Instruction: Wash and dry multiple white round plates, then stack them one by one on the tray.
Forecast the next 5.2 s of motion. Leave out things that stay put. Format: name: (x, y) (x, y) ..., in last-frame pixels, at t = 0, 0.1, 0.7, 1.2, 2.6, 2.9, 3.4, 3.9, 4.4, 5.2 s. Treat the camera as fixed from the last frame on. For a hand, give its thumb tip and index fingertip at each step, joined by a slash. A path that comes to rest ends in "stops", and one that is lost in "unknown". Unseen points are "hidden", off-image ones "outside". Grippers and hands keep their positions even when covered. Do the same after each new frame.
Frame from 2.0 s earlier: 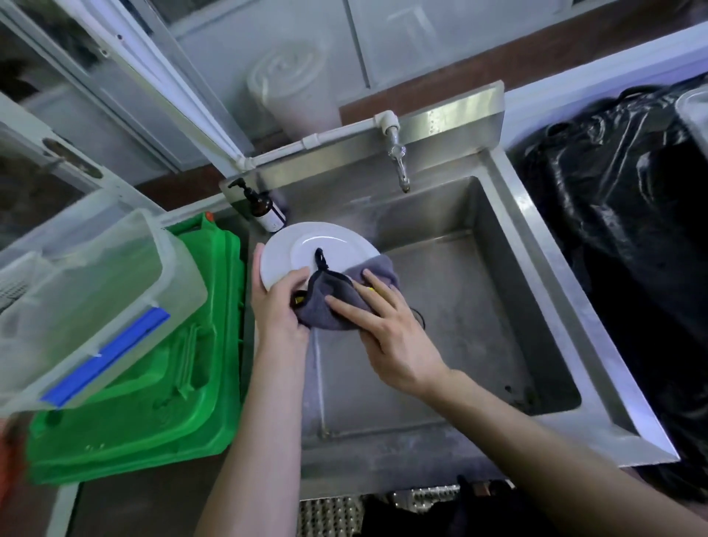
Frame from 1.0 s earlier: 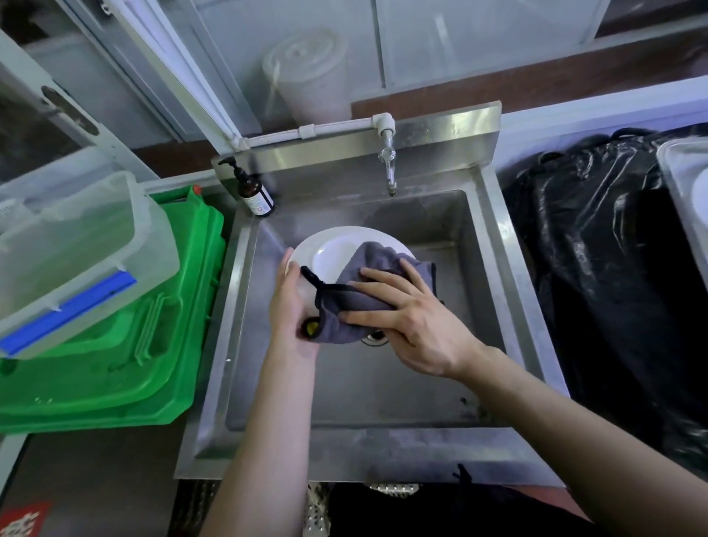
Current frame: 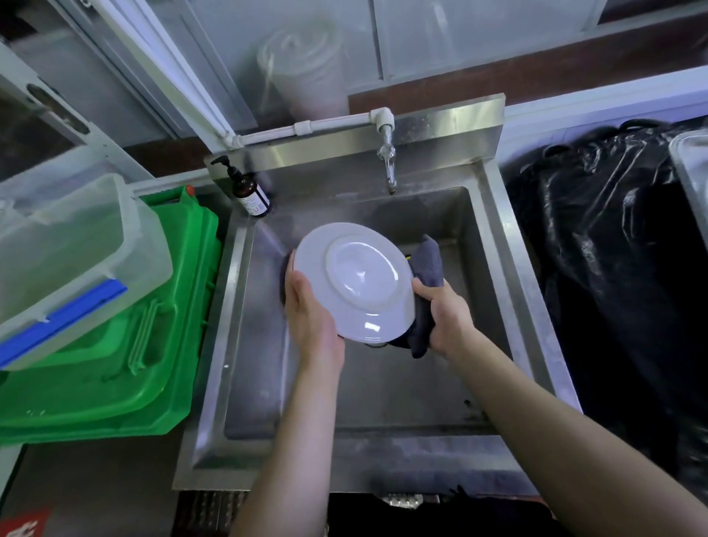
white round plate: (354, 282) (353, 284) (336, 292) (349, 304) (244, 320) (261, 331) (287, 344) (392, 386) (489, 373) outside
dark gray cloth: (424, 293) (421, 296) (343, 295) (403, 266) (283, 351) (283, 281) (373, 381) (517, 418) (525, 450) (525, 450)
left hand: (296, 271)/(302, 249) (294, 271)/(303, 250) (285, 277)/(313, 281) (277, 290)/(308, 286) (216, 305)/(231, 304) (221, 306)/(243, 303) (262, 319)/(277, 308) (327, 354)/(340, 342) (408, 325)/(433, 320) (696, 216)/outside
right hand: (408, 282)/(413, 269) (417, 276)/(410, 262) (354, 347)/(331, 308) (386, 284)/(394, 276) (306, 359)/(280, 353) (290, 306)/(278, 283) (384, 393)/(379, 358) (527, 444)/(526, 411) (583, 399)/(588, 372) outside

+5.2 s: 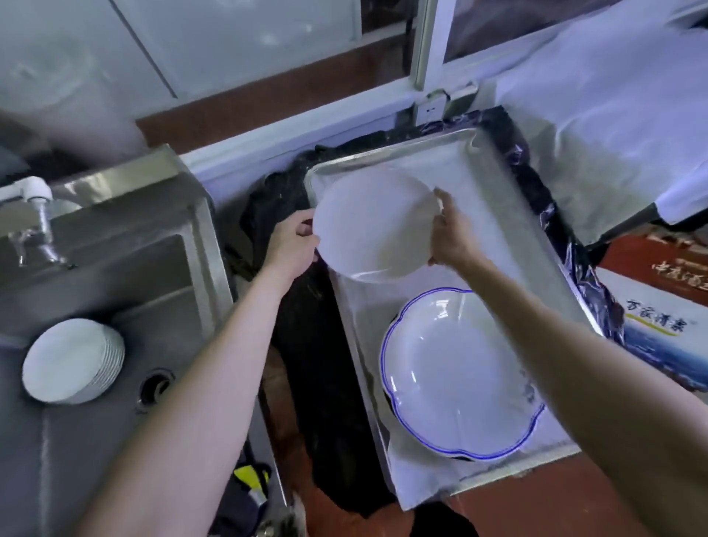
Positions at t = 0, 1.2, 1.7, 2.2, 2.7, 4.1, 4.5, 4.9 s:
white round plate: (376, 225) (381, 214) (388, 201) stops
white round plate: (64, 360) (64, 360) (64, 360) (64, 360) (72, 358) outside outside outside
left hand: (314, 242)/(323, 217) (338, 216)/(327, 208) (152, 351)/(148, 328) outside (49, 391)/(47, 395) outside outside outside
right hand: (443, 222)/(434, 196) (435, 186)/(445, 171) (221, 311)/(227, 301) (90, 380)/(106, 381) (101, 335)/(121, 328) outside (64, 383)/(84, 356) (138, 402)/(151, 380)

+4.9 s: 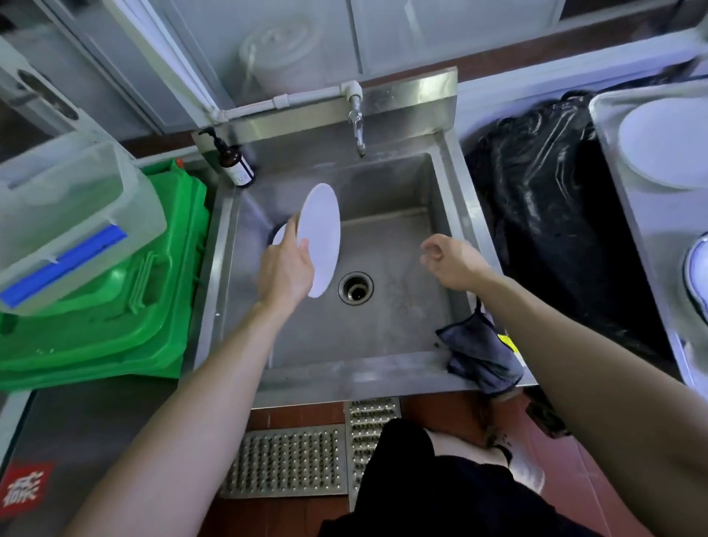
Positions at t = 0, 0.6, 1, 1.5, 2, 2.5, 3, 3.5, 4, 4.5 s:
dark gray cloth: (480, 352) (480, 354) (466, 340) (449, 310) (353, 274) (348, 283) (327, 192) (281, 247) (263, 258) (288, 221)
white round plate: (319, 239) (354, 250) (355, 260) (330, 265) (317, 278) (305, 286) (284, 270) (259, 257) (266, 259) (256, 249)
left hand: (301, 241)/(299, 216) (338, 252)/(336, 231) (335, 261)/(335, 235) (311, 264)/(304, 241) (291, 288)/(307, 296) (285, 291)/(292, 290) (244, 279)/(260, 280) (223, 257)/(250, 267) (224, 263)/(245, 270) (215, 258)/(227, 255)
right hand: (424, 256)/(425, 247) (472, 334)/(488, 318) (473, 341)/(467, 323) (455, 281)/(449, 281) (355, 270)/(368, 236) (325, 279)/(344, 284) (309, 145)/(314, 156) (270, 271)/(267, 238) (251, 280)/(244, 241) (248, 199)/(288, 206)

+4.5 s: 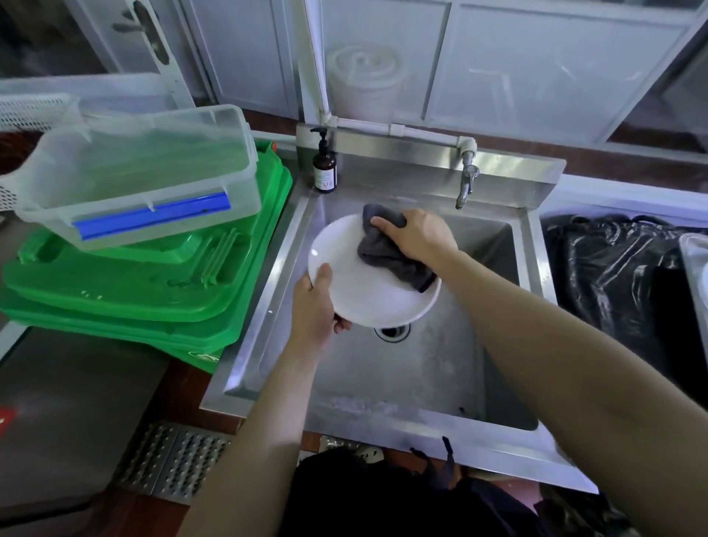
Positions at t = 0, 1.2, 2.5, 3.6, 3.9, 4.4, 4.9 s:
dark gray cloth: (393, 249) (417, 269) (448, 282) (443, 310) (453, 306) (427, 257) (410, 299)
white round plate: (374, 271) (386, 278) (426, 304) (431, 273) (419, 307) (415, 288) (392, 280)
left hand: (329, 265)/(340, 266) (352, 236)/(356, 257) (410, 256)/(413, 263) (406, 266)/(408, 286) (400, 256)/(401, 276) (382, 253)/(387, 274) (356, 276)/(366, 272)
right hand: (372, 218)/(399, 236) (407, 244)/(413, 249) (438, 260)/(445, 271) (450, 291)/(448, 297) (448, 283)/(451, 295) (438, 283)/(426, 261) (434, 315)/(418, 289)

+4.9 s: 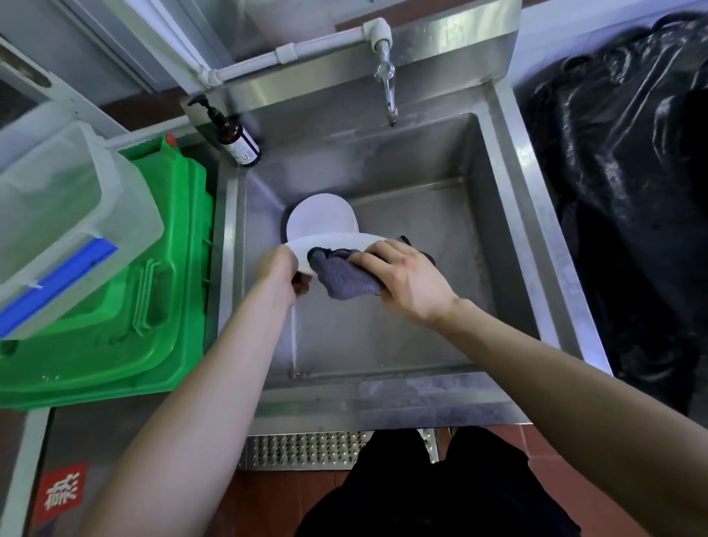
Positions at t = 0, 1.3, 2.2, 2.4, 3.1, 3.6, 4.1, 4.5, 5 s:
dark gray cloth: (351, 272) (367, 228) (362, 195) (336, 252) (381, 228) (381, 200) (310, 284) (314, 205) (375, 275)
white round plate: (335, 250) (354, 237) (369, 266) (331, 267) (335, 283) (334, 254) (304, 263) (290, 285) (324, 273)
left hand: (291, 263)/(302, 254) (311, 219)/(303, 206) (321, 236)/(317, 217) (295, 237)/(295, 235) (305, 197)/(324, 228) (282, 228)/(292, 206) (253, 239)/(289, 236) (250, 249)/(274, 241) (287, 246)/(308, 244)
right hand: (384, 280)/(356, 258) (375, 261)/(362, 226) (368, 210)/(362, 193) (341, 285)/(319, 256) (373, 239)/(368, 235) (379, 217)/(368, 199) (326, 313)/(288, 293) (316, 228)/(312, 201) (392, 303)/(370, 274)

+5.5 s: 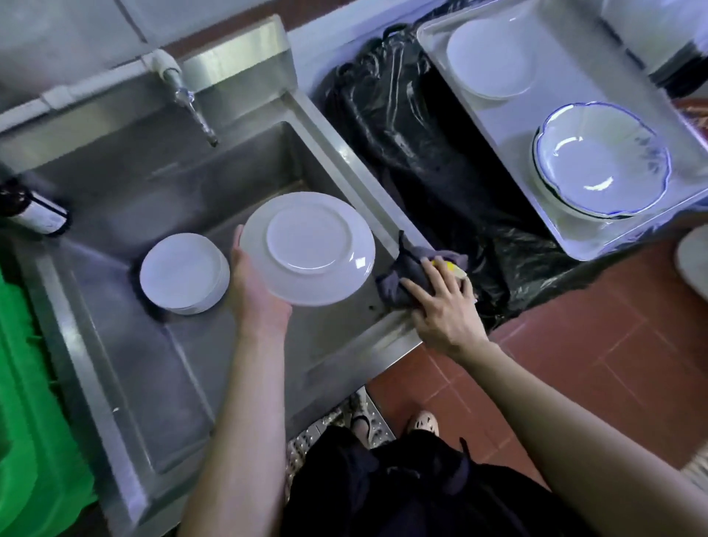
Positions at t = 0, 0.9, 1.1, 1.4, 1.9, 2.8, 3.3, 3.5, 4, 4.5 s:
dark gray cloth: (418, 277) (423, 294) (423, 294) (423, 294) (423, 294) (423, 294) (423, 294) (423, 294) hidden hidden
white round plate: (308, 248) (479, 125) (495, 104) (507, 74) (490, 51) (483, 62) (483, 62) (483, 62) hidden hidden
left hand: (255, 233)/(265, 221) (494, 145)/(503, 114) (521, 132)/(547, 101) (461, 64)/(439, 74) (450, 65)/(444, 60) (447, 71)/(435, 68) (338, 184)/(321, 178) (242, 284)/(229, 284) (170, 323)/(167, 321) (160, 301)/(153, 306)
right hand: (418, 310)/(409, 281) (525, 89)/(502, 128) (538, 107)/(543, 104) (553, 73)/(550, 75) (533, 41)/(538, 35) (522, 49)/(531, 41) (404, 136)/(391, 130) (318, 215)/(316, 209) (218, 269)/(222, 264) (219, 253)/(217, 242)

